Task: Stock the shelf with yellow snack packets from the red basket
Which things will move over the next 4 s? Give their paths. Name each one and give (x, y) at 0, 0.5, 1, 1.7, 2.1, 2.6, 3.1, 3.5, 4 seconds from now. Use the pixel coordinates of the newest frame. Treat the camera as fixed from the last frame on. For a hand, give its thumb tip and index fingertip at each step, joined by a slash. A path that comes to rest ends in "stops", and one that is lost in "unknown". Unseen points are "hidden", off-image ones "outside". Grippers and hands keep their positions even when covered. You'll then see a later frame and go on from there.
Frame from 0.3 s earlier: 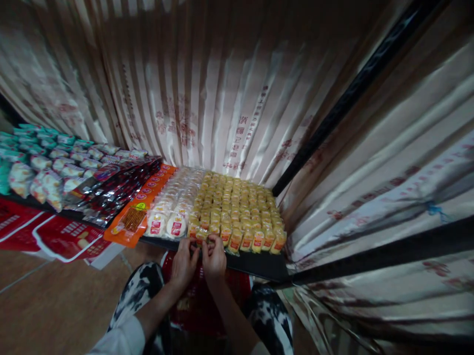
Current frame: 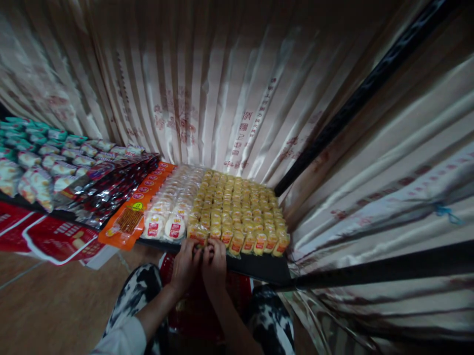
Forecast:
yellow snack packet: (199, 235) (202, 238) (203, 236) (203, 238) (205, 243) stops
left hand: (198, 248)/(200, 246) (199, 251)/(204, 238) (196, 249)/(205, 236) (196, 259)/(202, 241) (200, 260)/(205, 245) (230, 280)/(247, 269) (250, 282)/(260, 269) (244, 275)/(255, 264) (240, 274)/(253, 265)
right hand: (210, 248)/(207, 241) (212, 251)/(213, 237) (214, 250)/(217, 235) (230, 264)/(231, 245) (234, 266)/(234, 247) (249, 264)/(248, 246) (255, 258)/(249, 245) (257, 249)/(254, 236) (246, 244)/(251, 232)

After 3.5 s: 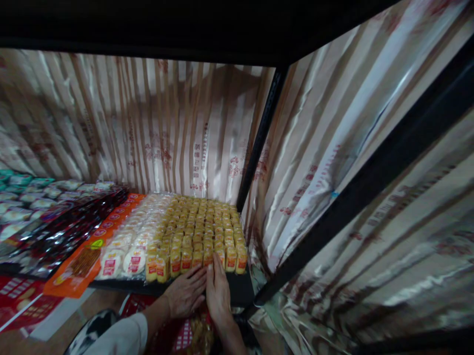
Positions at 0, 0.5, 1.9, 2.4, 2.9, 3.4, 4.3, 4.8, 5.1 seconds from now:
right hand: (210, 266)/(212, 254) (201, 263)/(209, 250) (198, 233)/(210, 228) (200, 231)/(212, 225) (198, 231)/(210, 222) (200, 224)/(208, 219) (197, 225)/(203, 213) (220, 279)/(222, 263) (219, 281)/(221, 262)

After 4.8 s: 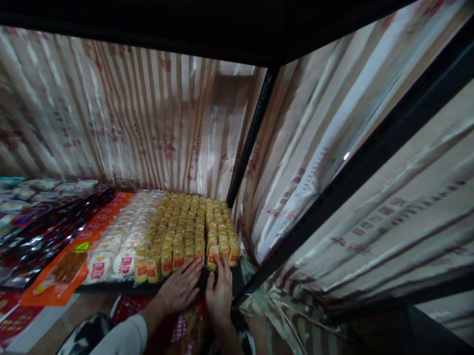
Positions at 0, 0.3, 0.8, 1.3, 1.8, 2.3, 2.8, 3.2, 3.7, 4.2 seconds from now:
left hand: (194, 289)/(204, 273) (195, 290)/(205, 274) (202, 293)/(213, 280) (207, 288)/(217, 274) (208, 285)/(217, 273) (206, 282)/(213, 275) (206, 283)/(212, 272) stops
right hand: (214, 273)/(215, 257) (212, 274)/(214, 256) (212, 276)/(212, 257) (207, 259)/(215, 248) (208, 248)/(215, 241) (208, 235)/(212, 231) (207, 228)/(213, 224) (209, 224)/(214, 220) (203, 220)/(211, 216) (213, 233)/(217, 222)

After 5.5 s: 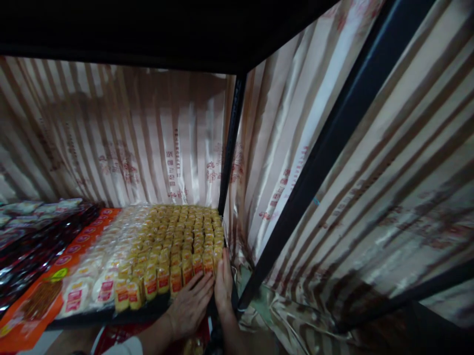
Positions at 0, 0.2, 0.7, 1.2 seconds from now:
left hand: (205, 303)/(218, 288) (216, 293)/(225, 277) (215, 295)/(223, 280) (213, 293)/(222, 275)
right hand: (221, 262)/(223, 250) (224, 262)/(224, 250) (220, 244)/(222, 239) (220, 229)/(219, 228)

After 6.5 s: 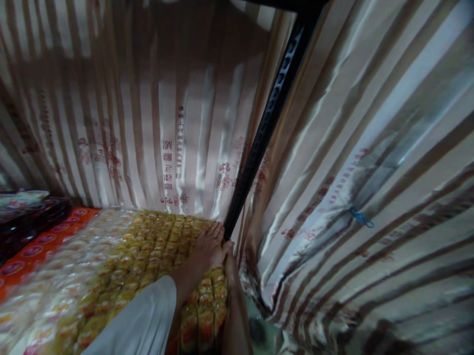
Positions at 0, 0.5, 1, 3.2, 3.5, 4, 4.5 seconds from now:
left hand: (230, 241)/(226, 230) (224, 245)/(221, 232) (205, 240)/(202, 226) (226, 248)/(223, 236) stops

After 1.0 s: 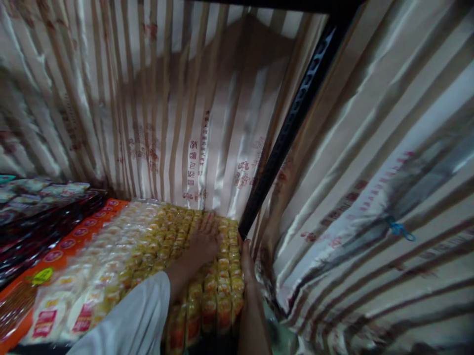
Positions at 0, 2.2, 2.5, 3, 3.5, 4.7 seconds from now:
left hand: (224, 237)/(221, 224) (243, 246)/(241, 236) stops

